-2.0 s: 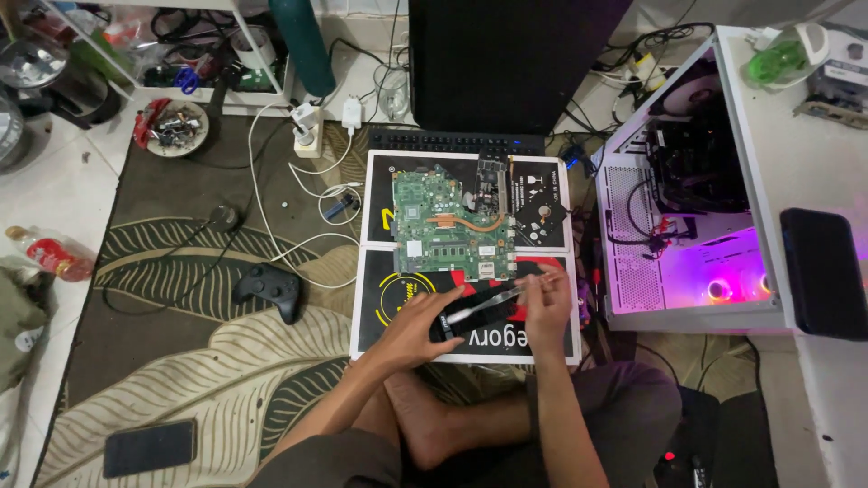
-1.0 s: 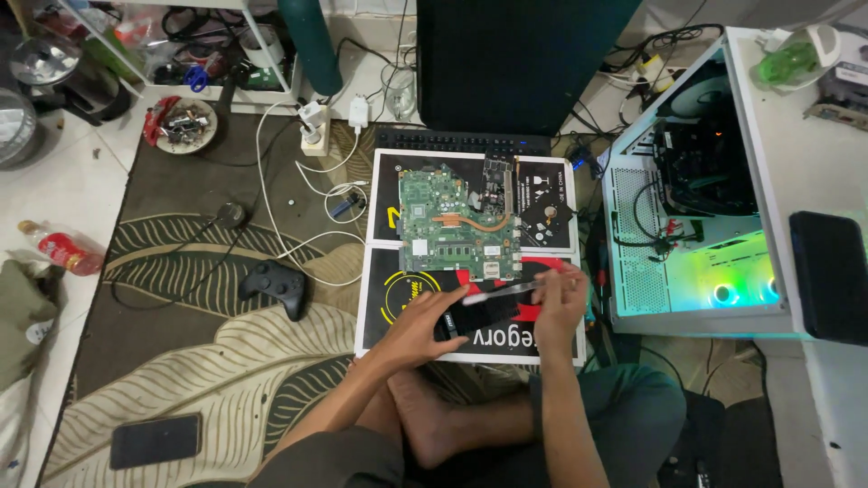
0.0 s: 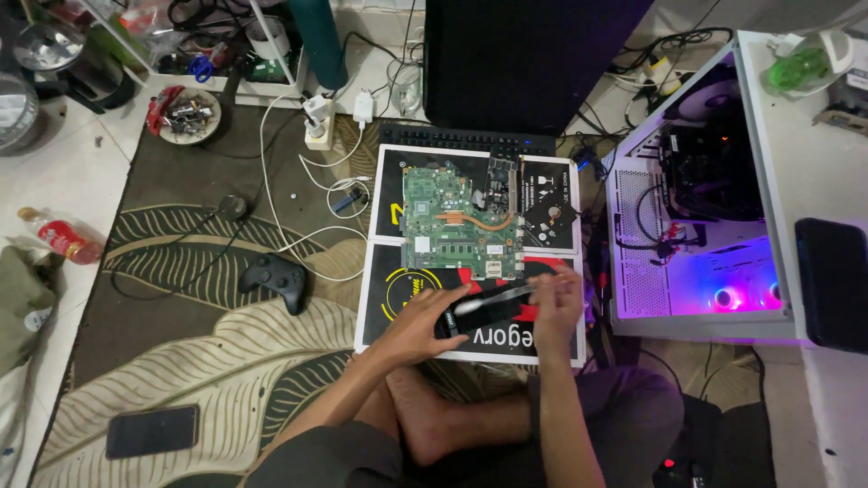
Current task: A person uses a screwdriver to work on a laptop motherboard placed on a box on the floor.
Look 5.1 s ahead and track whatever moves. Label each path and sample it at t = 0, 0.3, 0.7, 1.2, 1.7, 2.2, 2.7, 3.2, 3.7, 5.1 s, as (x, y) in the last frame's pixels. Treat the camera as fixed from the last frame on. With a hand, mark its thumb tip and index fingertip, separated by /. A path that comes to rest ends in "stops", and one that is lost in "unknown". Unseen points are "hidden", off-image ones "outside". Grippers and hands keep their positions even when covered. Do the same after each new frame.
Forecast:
clear-handled toothbrush: (510, 294) (507, 294) (514, 293) (515, 295) (531, 288) (518, 293) (516, 295) (525, 290) (511, 301) (525, 288)
right hand: (544, 276)/(554, 267) (537, 278)/(548, 269) (553, 275)/(564, 269) (558, 272)/(570, 264) (568, 274)/(581, 268) (559, 273)/(569, 266) (557, 275)/(567, 268) (568, 274)/(580, 267) (552, 278)/(564, 271) (562, 274)/(575, 266)

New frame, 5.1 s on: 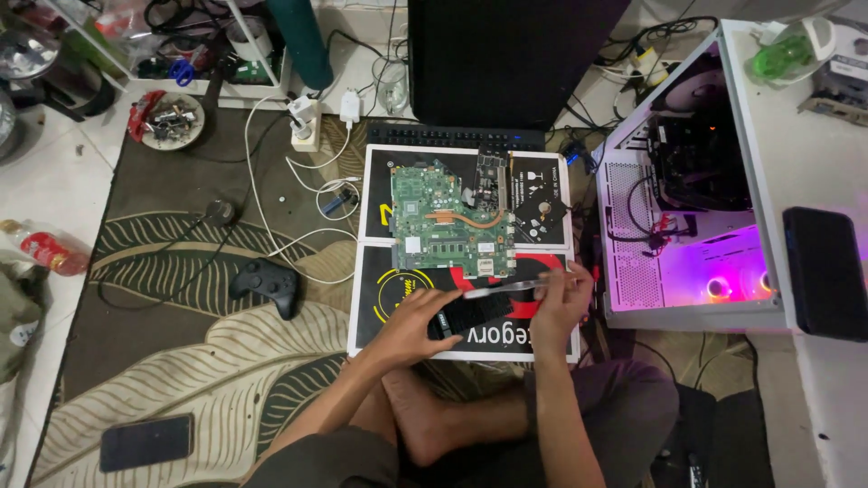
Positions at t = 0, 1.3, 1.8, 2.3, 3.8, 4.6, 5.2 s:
clear-handled toothbrush: (517, 286) (508, 289) (505, 292) (502, 293) (501, 293) (509, 289) (501, 294)

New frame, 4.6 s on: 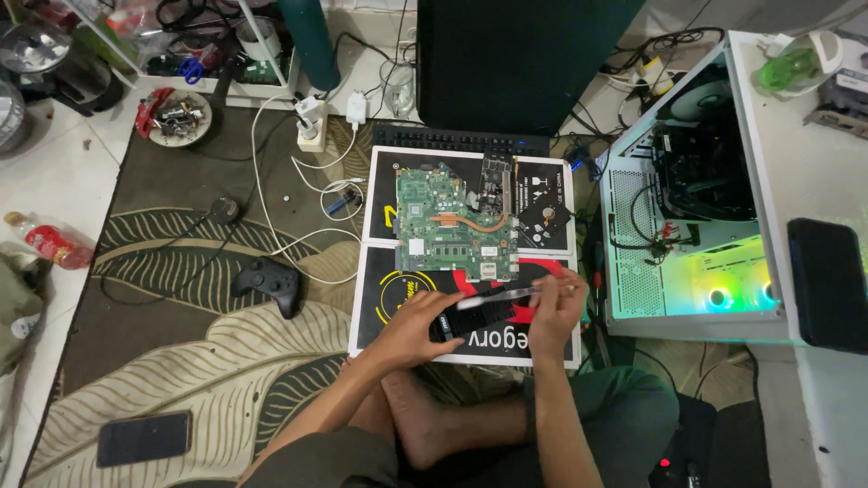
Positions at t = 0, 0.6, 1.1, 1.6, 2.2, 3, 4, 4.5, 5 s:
clear-handled toothbrush: (511, 294) (504, 299) (511, 293) (508, 293) (495, 302) (504, 294) (513, 293) (504, 298) (512, 293)
right hand: (553, 278)/(563, 271) (542, 277)/(552, 269) (548, 279)/(558, 271) (550, 276)/(560, 268) (529, 280)/(540, 271) (539, 277)/(550, 271) (551, 280)/(565, 272) (543, 276)/(554, 269) (550, 278)/(560, 271)

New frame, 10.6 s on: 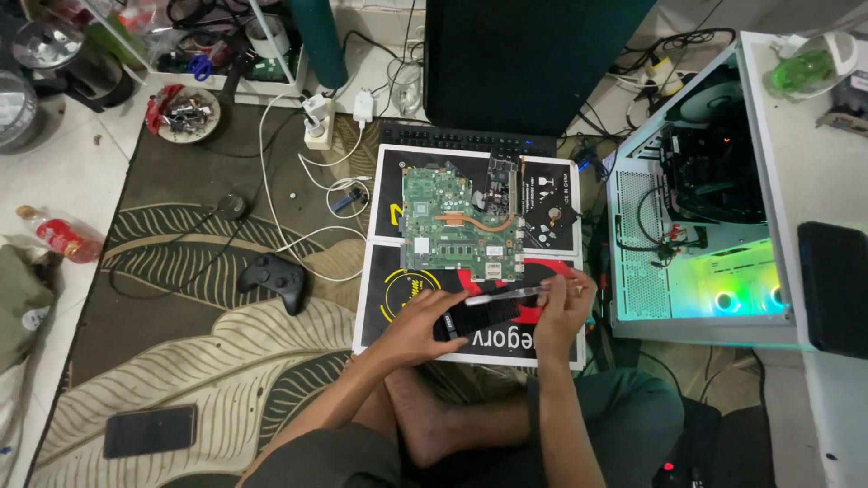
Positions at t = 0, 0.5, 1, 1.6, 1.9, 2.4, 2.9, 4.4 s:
clear-handled toothbrush: (519, 293) (503, 303) (523, 291) (515, 294) (516, 293) (502, 304) (515, 293) (505, 300)
right hand: (558, 278)/(565, 270) (543, 280)/(553, 272) (560, 277)/(569, 271) (552, 279)/(561, 268) (556, 278)/(564, 269) (541, 281)/(551, 272) (551, 280)/(561, 271) (538, 281)/(547, 271)

